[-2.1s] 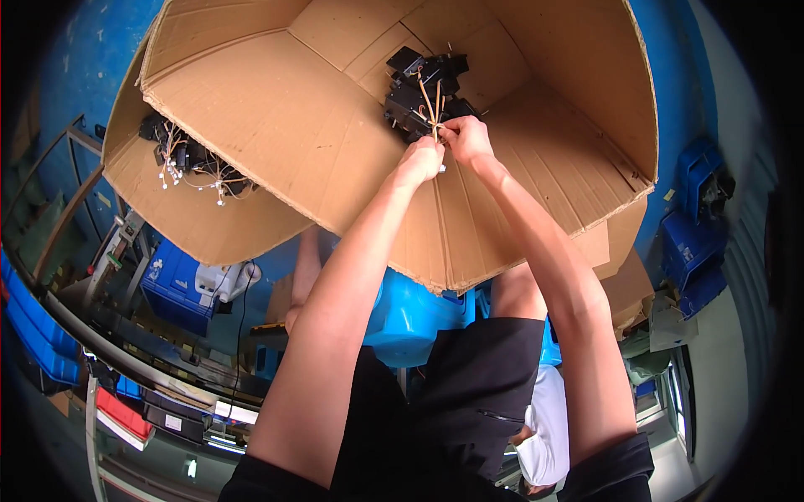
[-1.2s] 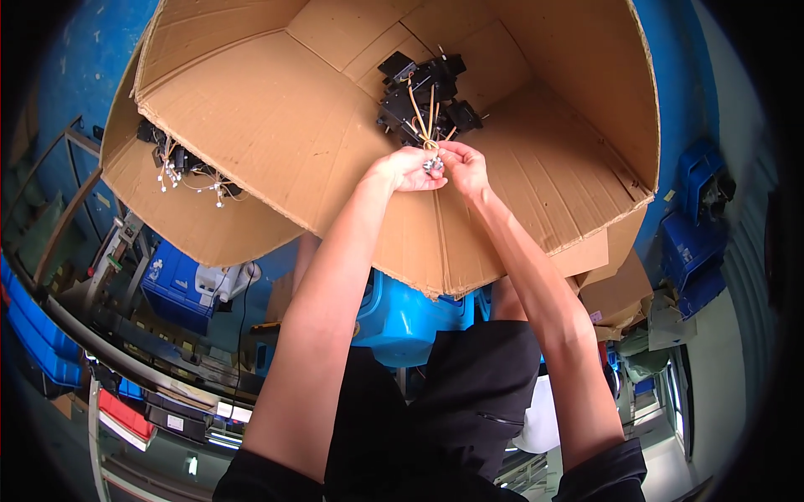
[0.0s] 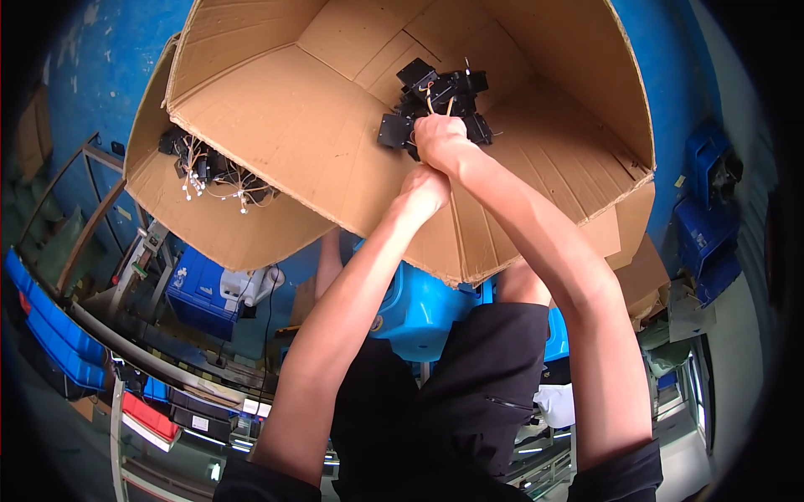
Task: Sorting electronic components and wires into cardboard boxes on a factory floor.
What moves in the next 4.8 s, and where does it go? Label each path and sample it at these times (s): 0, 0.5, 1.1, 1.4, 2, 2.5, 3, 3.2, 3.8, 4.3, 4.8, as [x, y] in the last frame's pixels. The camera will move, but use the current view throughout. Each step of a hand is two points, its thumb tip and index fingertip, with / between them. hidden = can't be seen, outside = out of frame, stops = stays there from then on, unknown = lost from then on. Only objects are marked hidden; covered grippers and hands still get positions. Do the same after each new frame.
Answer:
bundle of black components with wires: [437, 107] [438, 108] [462, 144] [449, 234] [275, 327] [261, 312] [222, 154] [228, 128] [240, 114] stops
large open cardboard box: [421, 113] [421, 113] [421, 113] [421, 113] [421, 113] [421, 113] [421, 113] [421, 113] [483, 28] outside [279, 191]
blue plastic stool: [420, 314] [420, 314] [420, 314] [420, 314] [420, 314] [420, 314] [420, 314] [420, 314] [420, 314] [383, 276] [369, 252]
left hand: [436, 179]/[438, 183] [437, 186]/[433, 193] [485, 255]/[485, 267] [447, 417]/[443, 415] [316, 429]/[316, 418] [259, 362]/[267, 359] [222, 203]/[228, 205] [228, 176]/[243, 170] [384, 298]/[367, 286] [421, 313]/[402, 291] [403, 272]/[402, 261]
right hand: [423, 148]/[430, 144] [428, 140]/[436, 135] [485, 152]/[498, 179] [487, 300]/[479, 328] [294, 365]/[298, 370] [386, 362]/[381, 362] [396, 345]/[389, 344] [401, 318]/[401, 298] [598, 149]/[608, 140] [538, 35]/[576, 36] [272, 238]/[295, 211]

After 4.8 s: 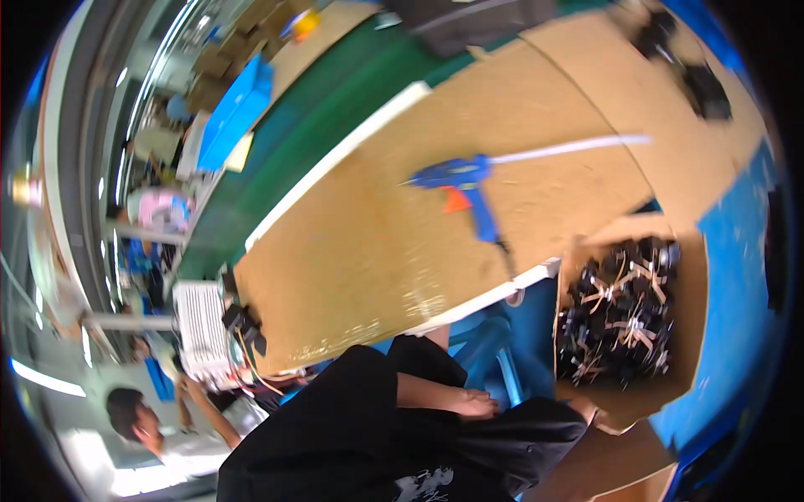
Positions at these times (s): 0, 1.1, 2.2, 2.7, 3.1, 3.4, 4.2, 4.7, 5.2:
large open cardboard box: [612, 471] hidden hidden hidden outside outside hidden hidden hidden
black boxy component with a wire: [239, 319] [239, 319] [239, 319] [239, 319] [240, 320] [243, 327] [257, 434] [250, 411] [245, 408]
blue plastic stool: [487, 358] [300, 382] hidden hidden hidden hidden hidden hidden hidden
left hand: [485, 415]/[490, 413] [318, 350]/[302, 330] [161, 476]/[142, 448] outside/[177, 493] [350, 487]/[342, 471] [342, 477]/[335, 457] [282, 434]/[287, 411] [274, 411]/[271, 387] [264, 407]/[265, 386]
right hand: [605, 445]/[598, 444] [589, 375]/[594, 368] [282, 319]/[269, 287] [274, 321]/[265, 293] [272, 317]/[263, 297] [271, 307]/[281, 307] [284, 416]/[284, 407] [310, 413]/[299, 393] [314, 425]/[300, 401]

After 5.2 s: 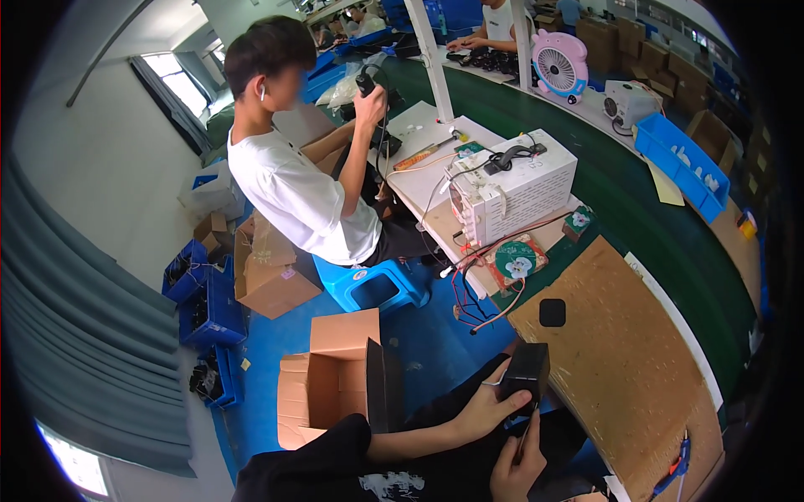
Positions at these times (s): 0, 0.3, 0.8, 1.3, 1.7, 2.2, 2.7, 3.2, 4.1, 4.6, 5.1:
black boxy component with a wire: [525, 374] [529, 360] [537, 372] [550, 384] [553, 383] [544, 379] [555, 387] [618, 421] [706, 381] [704, 372] [696, 361]
left hand: [530, 394]/[527, 359] [506, 376]/[519, 357] [496, 385]/[519, 360] [512, 387]/[536, 370] [523, 384]/[536, 377] [512, 375]/[527, 373] [531, 394]/[543, 383] [562, 452]/[582, 405] [590, 350]/[598, 339] [595, 352]/[603, 340] [593, 362]/[601, 350]
right hand: [513, 440]/[534, 416] [513, 445]/[524, 414] [510, 455]/[518, 422] [512, 459]/[523, 429] [513, 462]/[524, 430] [515, 450]/[519, 425] [521, 457]/[540, 427] [571, 443]/[599, 421] [651, 416]/[672, 403] stops

